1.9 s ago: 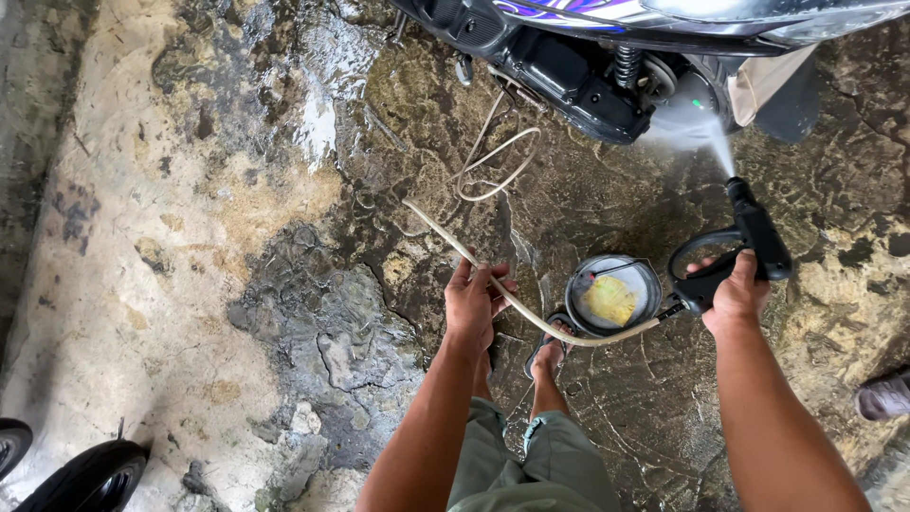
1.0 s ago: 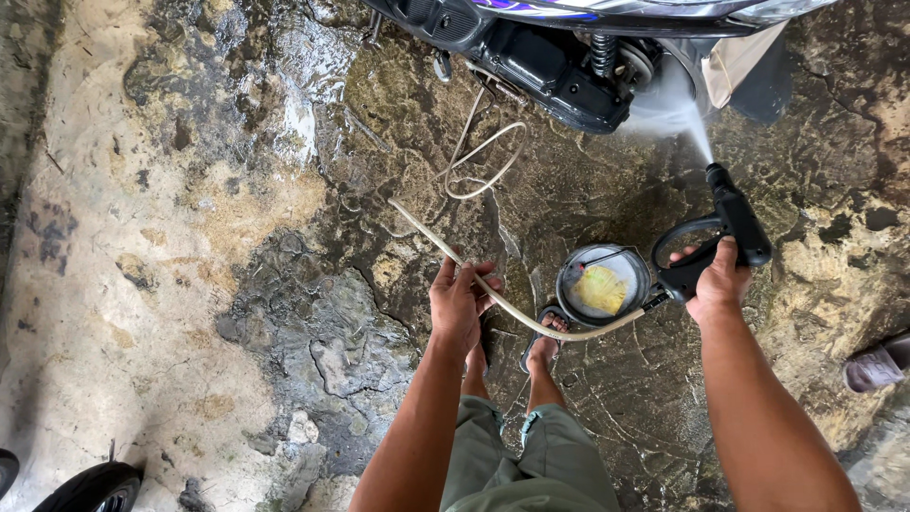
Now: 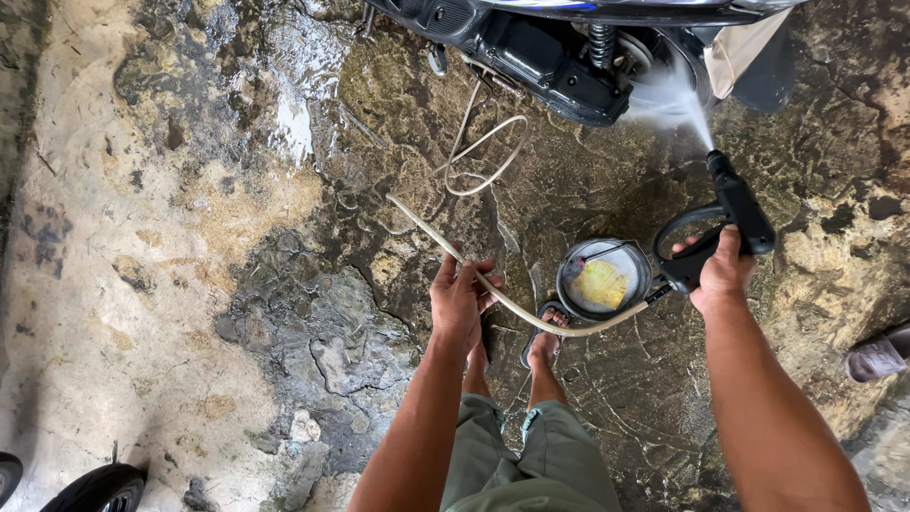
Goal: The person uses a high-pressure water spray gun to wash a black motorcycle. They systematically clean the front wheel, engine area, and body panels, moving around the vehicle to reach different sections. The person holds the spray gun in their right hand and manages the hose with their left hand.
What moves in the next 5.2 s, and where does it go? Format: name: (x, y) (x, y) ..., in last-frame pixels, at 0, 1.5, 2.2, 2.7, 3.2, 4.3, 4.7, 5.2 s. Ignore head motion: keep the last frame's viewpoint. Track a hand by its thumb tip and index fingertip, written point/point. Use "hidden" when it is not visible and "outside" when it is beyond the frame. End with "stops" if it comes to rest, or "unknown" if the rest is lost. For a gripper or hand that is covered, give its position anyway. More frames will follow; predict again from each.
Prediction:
black pressure washer spray gun: (738, 213) (749, 193) (749, 214) (753, 219) (750, 219) (747, 226) stops
long translucent beige hose: (458, 256) (478, 266) (480, 253) (489, 244) (484, 242) stops
left hand: (468, 263)/(462, 243) (492, 275)/(486, 257) (494, 264)/(479, 244) (502, 255)/(488, 232) stops
right hand: (726, 224)/(720, 231) (736, 207)/(728, 214) (740, 227)/(730, 232) (749, 234)/(729, 239) (741, 235)/(722, 238) (739, 243)/(718, 245) (743, 245)/(721, 254) (738, 244)/(716, 252)

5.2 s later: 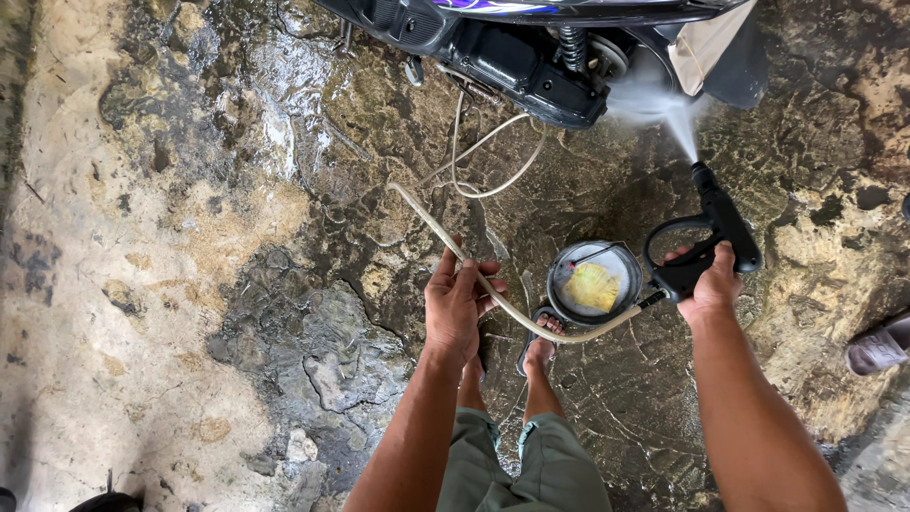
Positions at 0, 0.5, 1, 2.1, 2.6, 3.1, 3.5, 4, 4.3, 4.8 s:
black pressure washer spray gun: (727, 225) (729, 232) (726, 238) (605, 261) (562, 257) (543, 192) (573, 155) (579, 158) (561, 161) (540, 158)
long translucent beige hose: (456, 250) (449, 251) (430, 269) (289, 306) (240, 303) (303, 320) (299, 292) (294, 283) (290, 284) (318, 308)
left hand: (469, 263)/(457, 241) (463, 267)/(453, 247) (443, 285)/(435, 264) (285, 321)/(295, 299) (237, 314)/(246, 292) (303, 334)/(312, 309) (301, 305)/(312, 287) (292, 295)/(302, 275) (289, 302)/(300, 278) (318, 325)/(329, 304)
right hand: (720, 241)/(699, 250) (718, 248)/(699, 247) (708, 257)/(692, 253) (582, 280)/(576, 275) (534, 271)/(531, 266) (527, 198)/(530, 212) (561, 155)/(567, 176) (572, 163)/(569, 182) (555, 162)/(549, 179) (526, 164)/(532, 183)

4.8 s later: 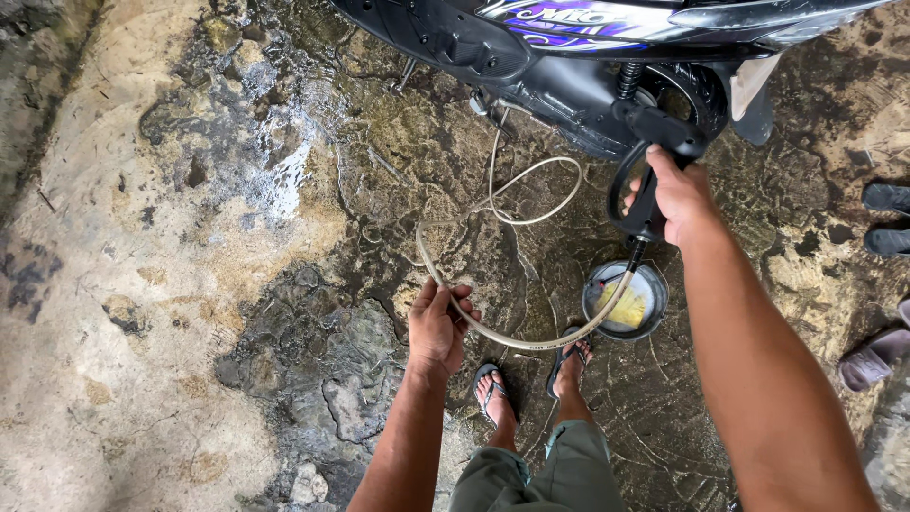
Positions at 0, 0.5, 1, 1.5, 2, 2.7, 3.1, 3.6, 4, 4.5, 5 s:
black pressure washer spray gun: (658, 142) (698, 193) (724, 188) (555, 191) (705, 243) (744, 257) (758, 252) (773, 241) (789, 241) (798, 239) (791, 242)
long translucent beige hose: (437, 276) (445, 289) (343, 255) (331, 288) (410, 269) (452, 257) (483, 250) (569, 236) (661, 236) (675, 227) (665, 229)
left hand: (441, 289)/(441, 276) (446, 304)/(450, 284) (336, 273)/(355, 246) (323, 303)/(333, 282) (414, 284)/(413, 269) (456, 274)/(451, 254) (491, 266)/(479, 247) (582, 251)/(555, 230) (681, 255)/(645, 229) (695, 247)/(670, 224) (685, 249)/(651, 225)
right hand: (648, 146)/(644, 166) (685, 203)/(673, 217) (695, 199)/(657, 214) (539, 200)/(522, 227) (691, 240)/(668, 254) (741, 262)/(711, 273) (761, 261)/(733, 274) (786, 252)/(745, 257) (813, 254)/(774, 250) (819, 252)/(781, 251) (811, 258)/(771, 260)

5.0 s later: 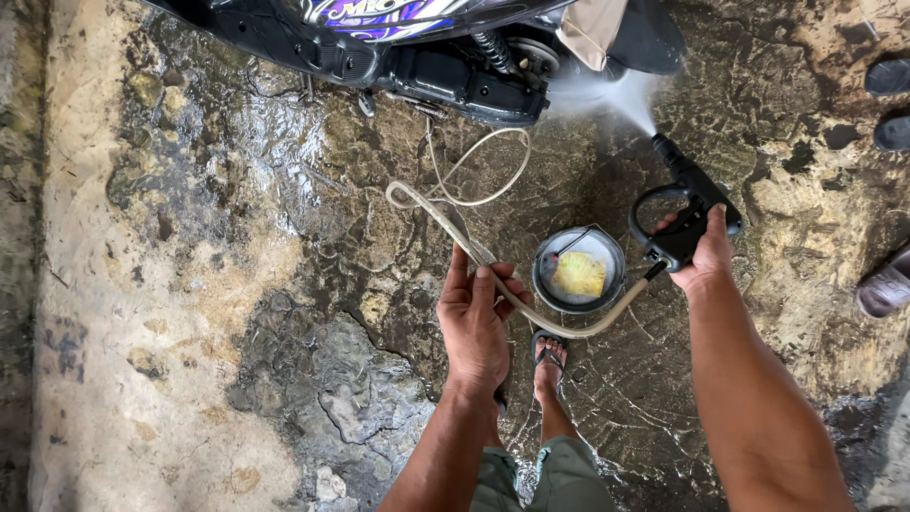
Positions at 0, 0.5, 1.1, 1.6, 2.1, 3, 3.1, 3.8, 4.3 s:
black pressure washer spray gun: (700, 192) (705, 190) (708, 192) (765, 181) (768, 182) (644, 193) (635, 192) (549, 178) (526, 136)
long translucent beige hose: (468, 247) (474, 250) (472, 257) (470, 285) (475, 279) (382, 313) (377, 318) (314, 342) (335, 331)
left hand: (483, 270)/(462, 241) (490, 273)/(471, 242) (488, 280)/(471, 249) (489, 314)/(476, 276) (495, 306)/(474, 270) (396, 339)/(386, 311) (387, 343)/(378, 315) (325, 366)/(320, 338) (342, 353)/(341, 328)
right hand: (724, 207)/(682, 216) (732, 205)/(691, 208) (727, 206)/(690, 204) (789, 195)/(745, 205) (795, 192)/(753, 206) (656, 214)/(625, 226) (645, 214)/(617, 225) (555, 191)/(542, 205) (525, 134)/(527, 159)

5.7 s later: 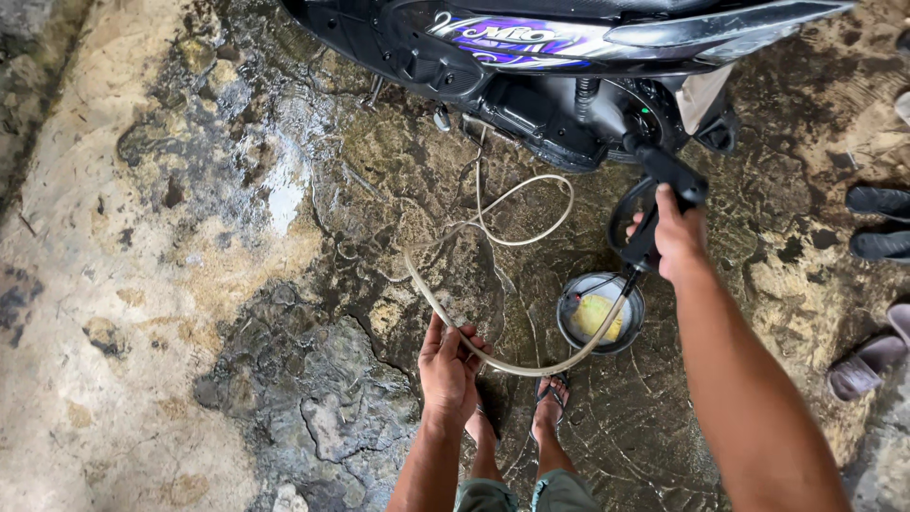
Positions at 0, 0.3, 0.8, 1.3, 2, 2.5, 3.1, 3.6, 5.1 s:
black pressure washer spray gun: (664, 178) (669, 216) (602, 176) (588, 170) (628, 199) (668, 220) (646, 219) (620, 225) (643, 244)
long translucent beige hose: (438, 309) (421, 301) (366, 295) (360, 296) (416, 345) (484, 370) (472, 359) (449, 355) (487, 376)
left hand: (453, 332)/(440, 309) (428, 325)/(423, 304) (374, 316)/(368, 297) (369, 314)/(362, 297) (430, 365)/(417, 343) (504, 398)/(482, 370) (491, 386)/(471, 358) (465, 374)/(447, 350) (506, 395)/(488, 373)
right hand: (663, 186)/(661, 200) (668, 220)/(653, 238) (594, 179)/(584, 201) (583, 174)/(575, 194) (631, 212)/(615, 228) (667, 240)/(652, 243) (650, 233)/(636, 243) (622, 237)/(605, 243) (642, 258)/(628, 263)

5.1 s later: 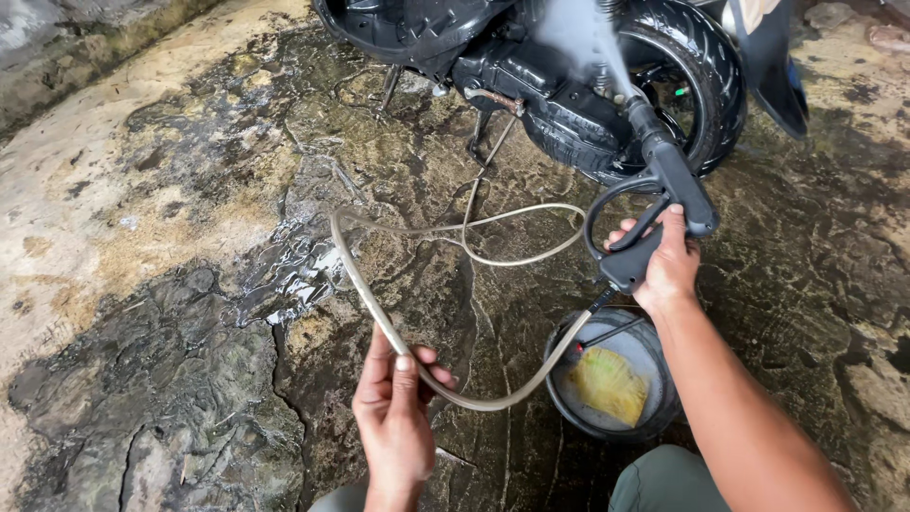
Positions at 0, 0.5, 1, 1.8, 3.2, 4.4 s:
black pressure washer spray gun: (671, 178) (634, 194) (589, 151) (630, 174) (710, 207) (699, 217)
long translucent beige hose: (381, 319) (324, 313) (241, 234) (319, 286) (469, 352) (465, 355)
left hand: (405, 363)/(385, 317) (341, 350)/(325, 304) (250, 259)/(244, 234) (334, 323)/(320, 282) (494, 398)/(464, 353) (487, 406)/(462, 357)
right hand: (670, 201)/(648, 218) (626, 210)/(614, 218) (582, 162)/(568, 178) (623, 187)/(605, 201) (717, 235)/(682, 233) (705, 249)/(673, 242)

